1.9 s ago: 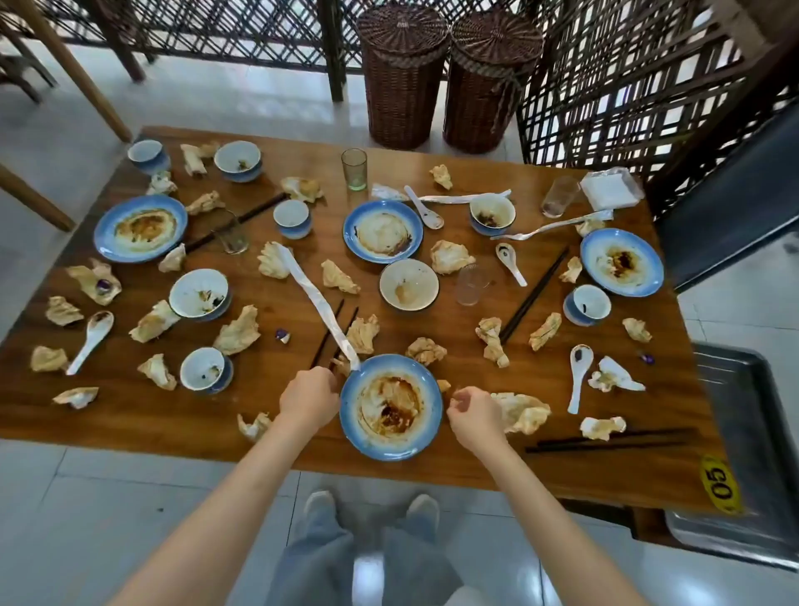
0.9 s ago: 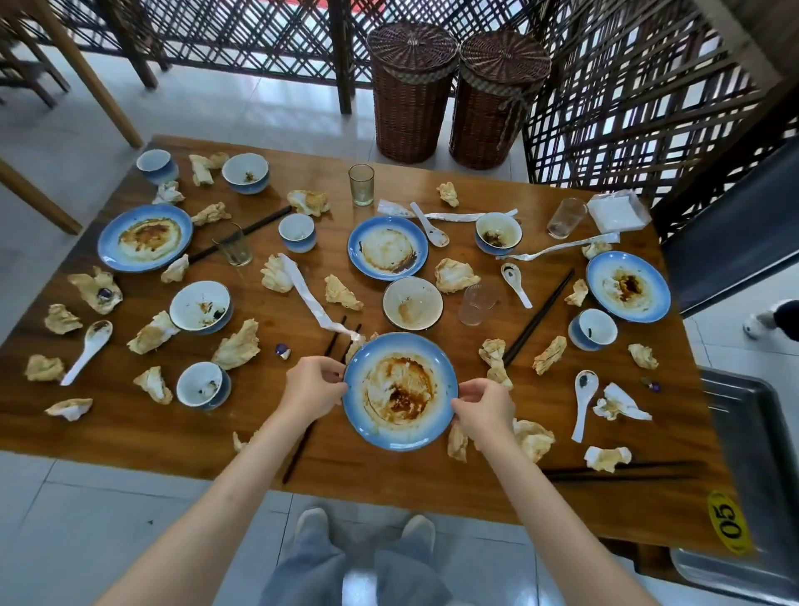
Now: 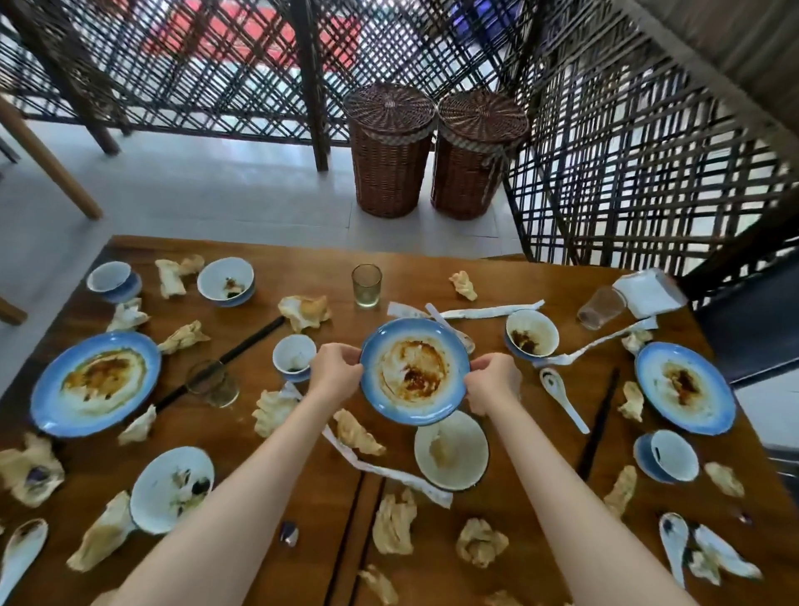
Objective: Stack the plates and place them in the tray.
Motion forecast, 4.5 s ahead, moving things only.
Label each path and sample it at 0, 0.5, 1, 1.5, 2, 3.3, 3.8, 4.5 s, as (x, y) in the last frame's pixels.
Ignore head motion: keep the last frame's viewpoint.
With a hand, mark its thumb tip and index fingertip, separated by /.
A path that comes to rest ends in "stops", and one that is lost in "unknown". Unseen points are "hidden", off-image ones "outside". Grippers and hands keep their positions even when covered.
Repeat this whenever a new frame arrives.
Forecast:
blue-rimmed plate with sauce stains: (415, 371) (410, 365) (408, 365) (408, 363) (398, 346) (107, 377) (110, 378) (117, 380)
blue-rimmed plate with light stains: hidden hidden hidden (409, 375) (404, 353) (152, 386) (156, 387) (160, 388)
blue-rimmed plate with sauce stains: (96, 382) (96, 382) (96, 382) (96, 382) (96, 382) (96, 382) (96, 382) (92, 432)
left hand: (361, 365)/(362, 355) (362, 355)/(365, 349) (359, 357)/(360, 343) (361, 356)/(357, 345) (335, 343)/(343, 332) (52, 369)/(57, 361) (53, 368)/(62, 358) (62, 373)/(67, 363)
right hand: (461, 376)/(467, 368) (455, 370)/(460, 361) (452, 372)/(454, 365) (448, 372)/(456, 358) (443, 357)/(453, 336) (159, 386)/(174, 372) (161, 384)/(175, 373) (162, 386)/(181, 373)

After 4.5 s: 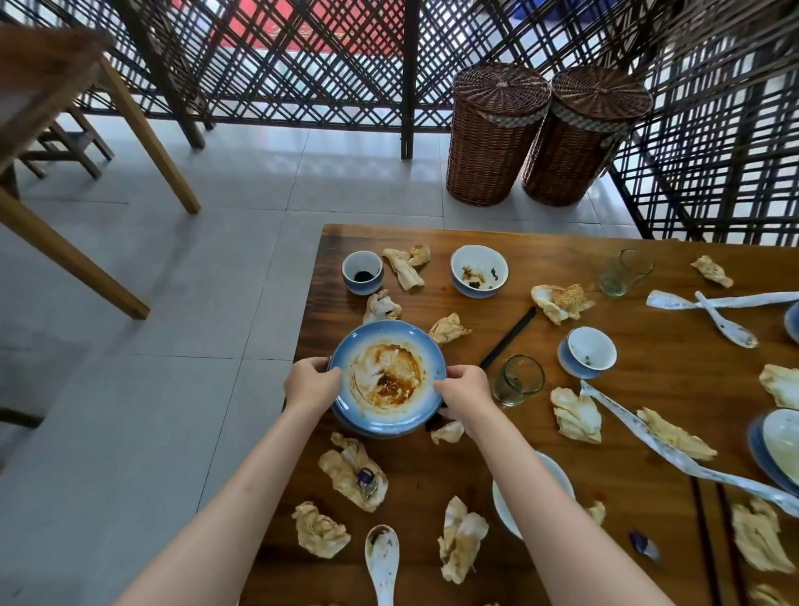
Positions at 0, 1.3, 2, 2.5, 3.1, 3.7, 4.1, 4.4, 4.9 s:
blue-rimmed plate with sauce stains: (387, 376) (796, 501) outside outside outside outside outside outside outside
blue-rimmed plate with light stains: (387, 384) (791, 513) outside outside hidden hidden hidden hidden hidden
blue-rimmed plate with sauce stains: (383, 432) outside outside outside hidden hidden hidden hidden hidden
left hand: (335, 369)/(326, 358) (692, 458)/(706, 464) outside outside outside outside outside outside outside
right hand: (434, 384)/(440, 369) outside outside outside outside outside outside outside outside

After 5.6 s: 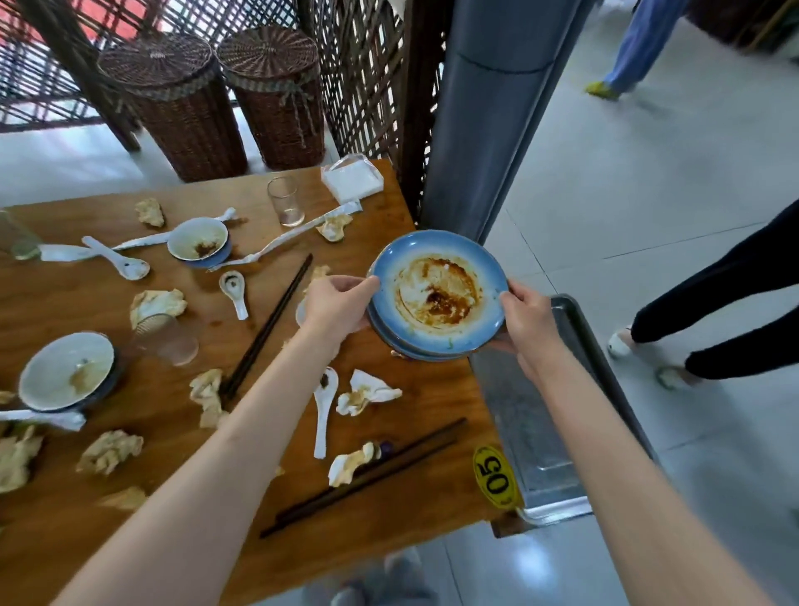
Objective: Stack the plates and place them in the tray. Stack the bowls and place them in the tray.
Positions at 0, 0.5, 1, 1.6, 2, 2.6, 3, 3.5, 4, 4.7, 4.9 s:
blue-rimmed plate with sauce stains: (438, 292) (561, 348) (590, 337) (525, 342) (513, 343) (509, 340) (510, 341) (518, 337) stops
blue-rimmed plate with dark sauce spot: (427, 356) (591, 424) hidden hidden hidden hidden hidden hidden hidden hidden hidden
left hand: (375, 273)/(372, 279) (500, 330)/(501, 335) (535, 334)/(549, 340) (492, 337)/(500, 341) (482, 341)/(480, 348) (478, 340)/(474, 346) (481, 341)/(478, 345) (514, 324)/(506, 310) (453, 366)/(448, 345) (275, 376)/(263, 338) (306, 364)/(289, 322)
right hand: (502, 297)/(483, 280) (619, 352)/(605, 337) (629, 330)/(615, 316) (553, 338)/(545, 329) (542, 340)/(535, 331) (536, 334)/(529, 325) (535, 335)/(531, 324) (545, 332)/(543, 315) (520, 348)/(504, 328) (349, 357)/(346, 331) (361, 349)/(361, 318)

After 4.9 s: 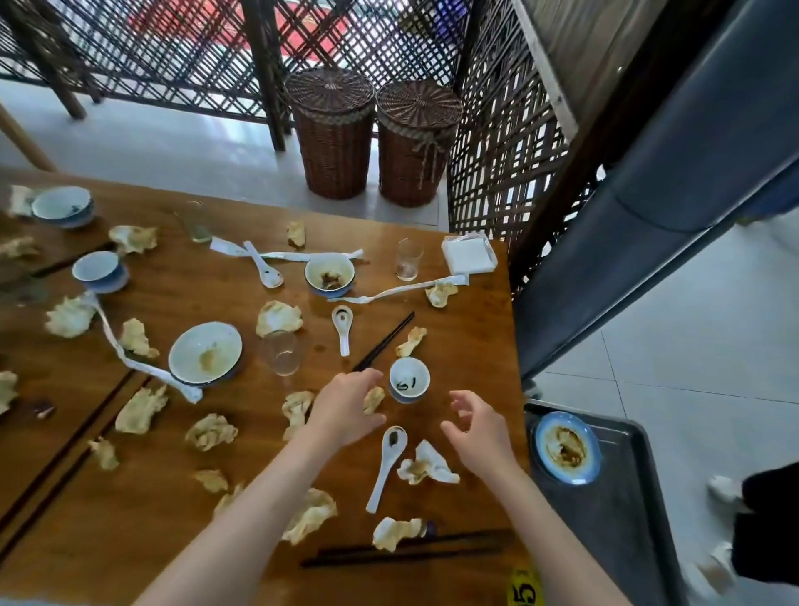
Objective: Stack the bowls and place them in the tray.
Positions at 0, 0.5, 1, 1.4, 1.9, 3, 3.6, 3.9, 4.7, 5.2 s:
small blue and white cup: (408, 379) (411, 378) (408, 377) (357, 360) (182, 350) (87, 249) (100, 254) (107, 257) (95, 253) (3, 286)
small blue and white cup: (100, 271) (100, 271) (100, 271) (100, 271) (100, 271) (100, 271) (100, 271) (99, 275) (86, 268) outside
left hand: (389, 414)/(385, 371) (402, 394)/(398, 354) (396, 392)/(395, 351) (343, 381)/(345, 334) (154, 377)/(172, 325) (66, 256)/(83, 230) (73, 268)/(94, 237) (74, 269)/(100, 243) (14, 247)/(27, 234) outside/(4, 275)
right hand: (439, 419)/(447, 390) (421, 398)/(426, 360) (417, 394)/(422, 356) (365, 385)/(372, 341) (186, 381)/(199, 335) (87, 269)/(106, 245) (99, 276)/(118, 248) (80, 284)/(122, 243) (67, 280)/(89, 246) outside/(8, 281)

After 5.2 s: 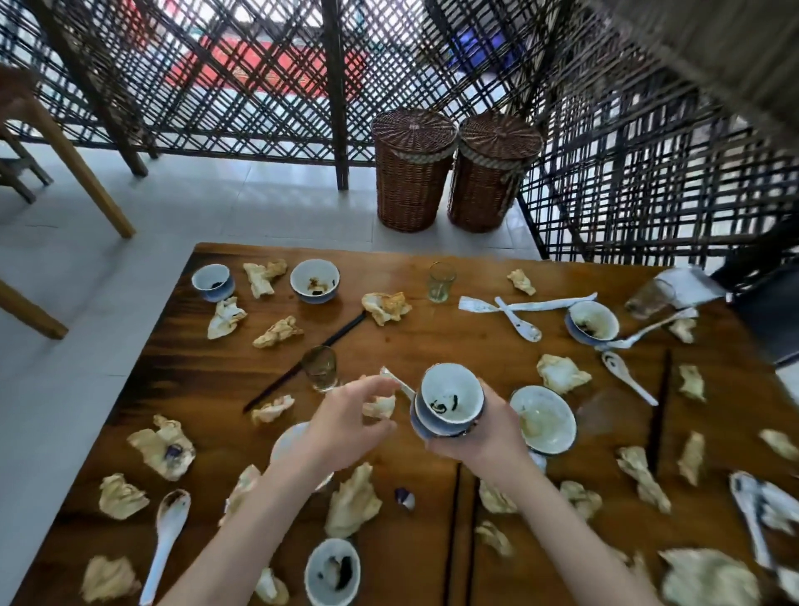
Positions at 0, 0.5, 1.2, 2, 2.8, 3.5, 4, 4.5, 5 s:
small blue and white cup: (451, 396) (521, 503) (507, 515) (332, 366) (294, 308) (304, 315) (311, 320) (319, 322) (331, 311)
small blue and white cup: (434, 419) (496, 523) (487, 540) (319, 389) (284, 329) (292, 335) (298, 340) (306, 342) (318, 331)
small blue and white cup: (332, 572) (332, 572) (332, 575) (226, 340) (212, 268) (212, 267) (213, 267) (215, 269) (228, 247)
small blue and white cup: (213, 282) (213, 282) (213, 282) (213, 282) (213, 282) (218, 288) (219, 284) (220, 286) (232, 267)
left hand: (393, 420)/(402, 379) (324, 583)/(321, 493) outside/(327, 527) (244, 366)/(219, 318) (230, 282)/(204, 253) (233, 281)/(207, 249) (238, 287)/(206, 248) (241, 290)/(206, 255) (250, 276)/(220, 231)
right hand: (424, 441)/(441, 389) (474, 556)/(504, 483) (472, 581)/(494, 505) (298, 410)/(323, 361) (263, 346)/(287, 303) (271, 352)/(296, 308) (277, 356)/(303, 314) (285, 359)/(311, 316) (295, 348)/(324, 303)

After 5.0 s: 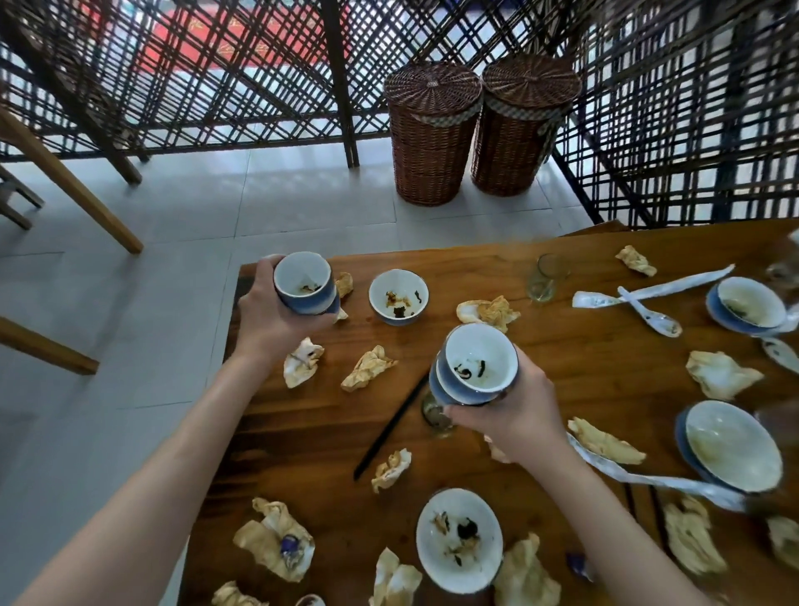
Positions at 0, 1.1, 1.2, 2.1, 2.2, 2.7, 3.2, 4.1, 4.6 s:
small blue and white cup: (479, 360) outside outside outside outside outside outside outside outside
small blue and white cup: (459, 385) outside outside outside outside outside outside outside outside
small blue and white cup: (303, 279) outside outside outside outside outside outside outside outside
small blue and white cup: (313, 305) outside outside outside outside outside outside outside outside
left hand: (339, 312)/(291, 260) outside outside outside outside outside outside outside outside
right hand: (439, 415)/(468, 350) outside outside outside outside outside outside outside outside

